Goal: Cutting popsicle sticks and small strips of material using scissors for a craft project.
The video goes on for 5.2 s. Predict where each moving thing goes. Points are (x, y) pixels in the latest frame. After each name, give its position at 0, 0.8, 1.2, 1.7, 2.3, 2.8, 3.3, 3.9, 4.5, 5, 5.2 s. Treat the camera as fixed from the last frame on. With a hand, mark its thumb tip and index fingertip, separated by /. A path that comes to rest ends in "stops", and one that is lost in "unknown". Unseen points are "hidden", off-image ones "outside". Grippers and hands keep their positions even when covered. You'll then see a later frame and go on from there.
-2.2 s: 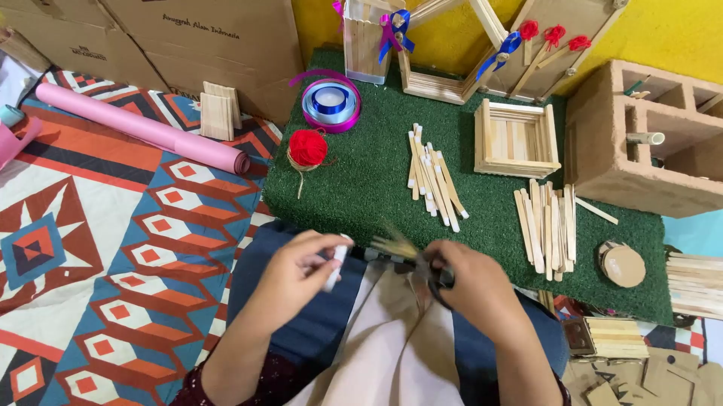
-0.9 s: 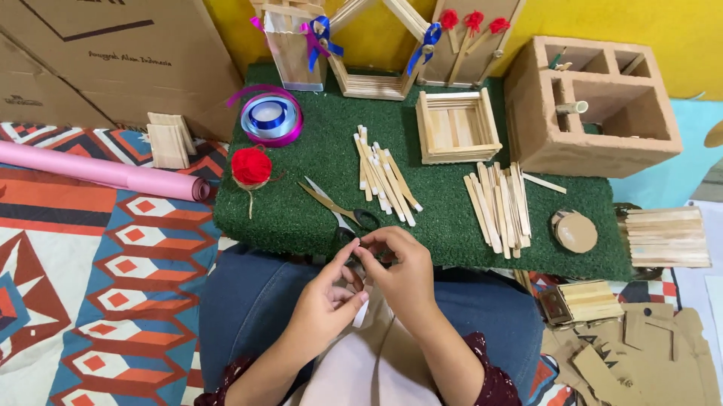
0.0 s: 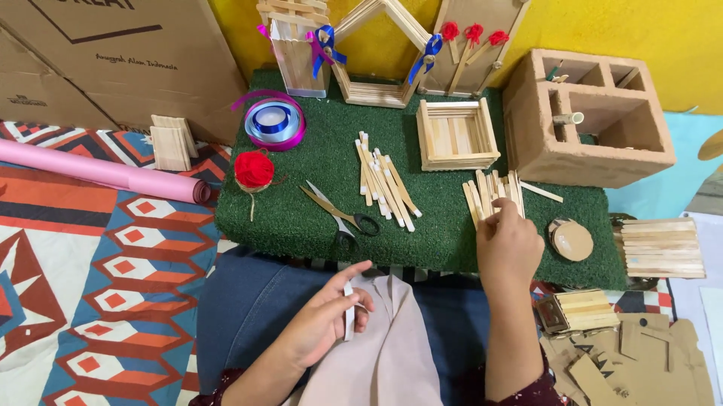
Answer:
roll of white tape: (349, 310) (346, 279) (341, 283) (342, 286) (345, 286) (343, 282) (350, 286) (339, 281) (336, 278) (362, 291) (353, 289)
wooden popsicle stick: (498, 201) (386, 282) (370, 336) (364, 349) (364, 349) (372, 343) (375, 344) (437, 233) (442, 221) stops
left hand: (355, 296)/(369, 265) (374, 293)/(377, 265) (375, 308)/(380, 299) (377, 319)/(383, 316) (378, 320)/(384, 316) (373, 312)/(379, 309) (381, 321)/(388, 316) (351, 302)/(349, 244) (354, 307)/(350, 246) (357, 307)/(365, 285) (352, 306)/(358, 289)
right hand: (490, 224)/(497, 203) (398, 299)/(408, 275) (392, 301)/(395, 297) (392, 307)/(385, 298) (395, 309)/(388, 303) (383, 305)/(387, 298) (393, 309)/(421, 283) (431, 262)/(441, 238) (367, 300)/(364, 277) (365, 300)/(365, 289) (358, 291)/(361, 284)

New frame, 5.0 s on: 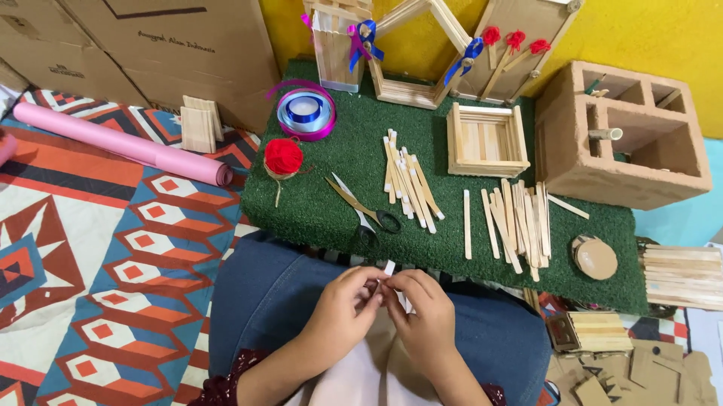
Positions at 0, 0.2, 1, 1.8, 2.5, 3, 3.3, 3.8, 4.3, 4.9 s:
black-handled scissors: (363, 211) (363, 211) (363, 211) (399, 236) (395, 285) (395, 288) (397, 287) (396, 261) (365, 212) (360, 210)
roll of white tape: (384, 284) (376, 282) (338, 274) (340, 267) (362, 272) (360, 274) (357, 274) (349, 276) (346, 281) (362, 285)
left hand: (377, 299)/(388, 279) (371, 299)/(379, 283) (332, 274)/(339, 255) (342, 268)/(345, 250) (364, 284)/(374, 266) (364, 287)/(374, 272) (361, 287)/(370, 272) (349, 293)/(354, 274) (345, 281)/(343, 249) (361, 283)/(359, 247)
right hand: (386, 294)/(388, 283) (381, 284)/(385, 277) (365, 238)/(372, 221) (417, 273)/(403, 234) (423, 312)/(408, 290) (417, 311)/(409, 296) (413, 308)/(406, 289) (397, 294)/(410, 252) (370, 236)/(378, 219) (363, 254)/(368, 254)

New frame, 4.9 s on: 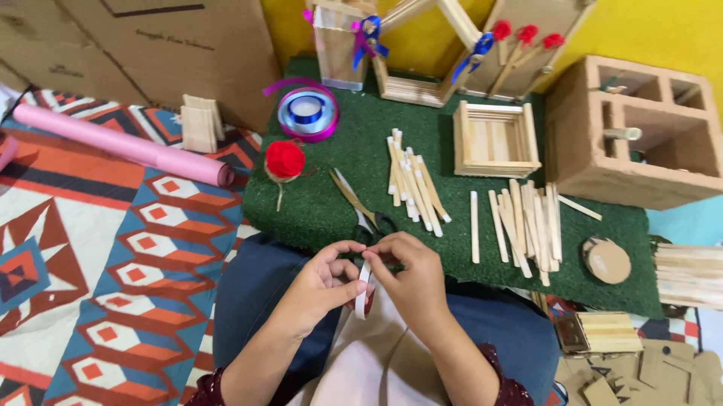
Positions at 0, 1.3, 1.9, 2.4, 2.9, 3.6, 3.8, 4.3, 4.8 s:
roll of white tape: (365, 288) (382, 303) (382, 287) (374, 273) (377, 275) (369, 270) (373, 276) (364, 269) (349, 267)
wooden popsicle stick: (474, 227) (466, 220) (369, 270) (366, 278) (369, 287) (369, 275) (386, 250) (428, 196) (431, 204)
left hand: (364, 285)/(362, 248) (387, 301)/(401, 281) (387, 285)/(402, 282) (390, 289)/(400, 275) (393, 293)/(403, 282) (391, 289)/(400, 271) (386, 300)/(390, 259) (375, 298)/(375, 262) (369, 294)/(366, 254)
right hand: (367, 256)/(371, 257) (477, 255)/(488, 241) (423, 293)/(429, 281) (410, 293)/(408, 293) (406, 293)/(409, 293) (405, 301)/(405, 287) (415, 276)/(418, 270) (428, 218)/(445, 207) (371, 291)/(373, 274)

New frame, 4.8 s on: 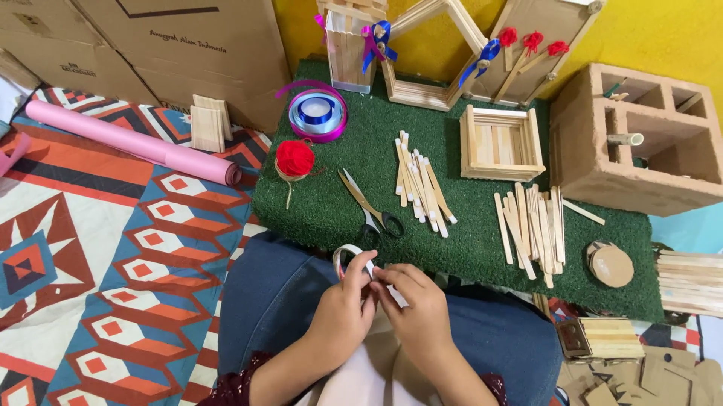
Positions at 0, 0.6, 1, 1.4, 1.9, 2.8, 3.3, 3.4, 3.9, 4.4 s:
black-handled scissors: (371, 210) (371, 210) (370, 213) (399, 227) (402, 281) (408, 290) (403, 294) (398, 290) (385, 212) (378, 215)
roll of white tape: (354, 265) (355, 276) (340, 273) (347, 271) (356, 282) (364, 291) (353, 296) (350, 296) (336, 277) (358, 279)
left hand: (373, 292)/(371, 253) (362, 286)/(364, 274) (347, 278)/(347, 261) (348, 274)/(354, 261) (360, 275)/(371, 254) (369, 295)/(383, 256) (353, 306)/(376, 283) (348, 304)/(370, 278) (333, 270)/(336, 243) (354, 271)/(355, 245)
right hand: (376, 290)/(377, 273) (381, 269)/(382, 255) (384, 244)/(386, 212) (418, 267)/(407, 226) (417, 315)/(407, 277) (442, 320)/(417, 293) (435, 322)/(412, 280) (419, 315)/(405, 274) (395, 240)/(404, 219) (362, 251)/(359, 240)

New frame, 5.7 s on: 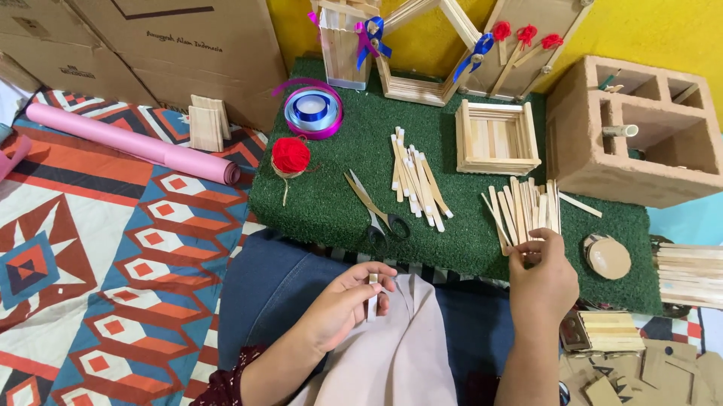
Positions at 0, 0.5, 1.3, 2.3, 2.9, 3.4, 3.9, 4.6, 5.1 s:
black-handled scissors: (376, 212) (376, 212) (376, 212) (376, 212) (376, 212) (376, 212) (376, 212) (385, 222) (414, 280)
roll of white tape: (373, 297) (382, 288) (365, 275) (361, 270) (360, 274) (371, 273) (355, 259) (349, 257) (356, 263)
wooden popsicle stick: (508, 220) (412, 261) (382, 272) (382, 282) (382, 293) (451, 244) (459, 223) stops
left hand: (376, 290)/(392, 274) (400, 300)/(403, 261) (376, 278)/(390, 268) (380, 290)/(390, 276) (381, 298)/(393, 288) (377, 296)/(378, 246) (367, 288)/(370, 261) (348, 276)/(351, 238) (353, 277)/(359, 260)
right hand: (517, 254)/(534, 237) (436, 276)/(437, 282) (427, 293)/(426, 293) (422, 293)/(421, 292) (427, 293)/(452, 284) (464, 269)/(474, 258) (470, 253)/(484, 243) (403, 254)/(403, 223) (414, 317)/(421, 273)

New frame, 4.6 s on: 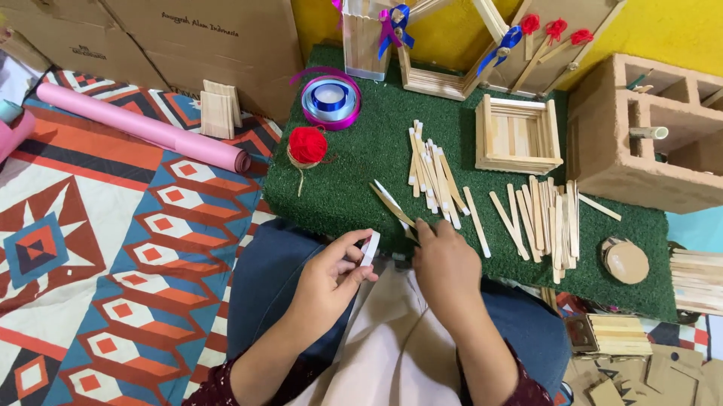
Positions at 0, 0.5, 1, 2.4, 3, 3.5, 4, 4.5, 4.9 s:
black-handled scissors: (404, 219) (432, 280) (418, 289) (404, 215) (392, 212) stops
roll of white tape: (368, 255) (375, 261) (380, 270) (369, 272) (377, 271) (376, 276) (384, 266) (390, 282) (392, 285)
wooden popsicle stick: (477, 222) (477, 222) (477, 222) (477, 222) (477, 222) (481, 224) (418, 266) (404, 326) (402, 336)
left hand: (367, 274)/(371, 236) (371, 275)/(378, 258) (375, 284)/(388, 265) (370, 277)/(374, 252) (376, 267)/(375, 239) (375, 280)/(388, 245) (408, 284)/(412, 252) (416, 316)/(421, 310) (415, 323)/(410, 323)
right hand: (422, 253)/(423, 221) (431, 318)/(441, 273) (435, 319)/(425, 283) (416, 245)/(426, 223) (384, 245)/(384, 247) (486, 249)/(501, 229) (431, 302)/(455, 282) (441, 301)/(440, 292) (431, 301)/(431, 296)

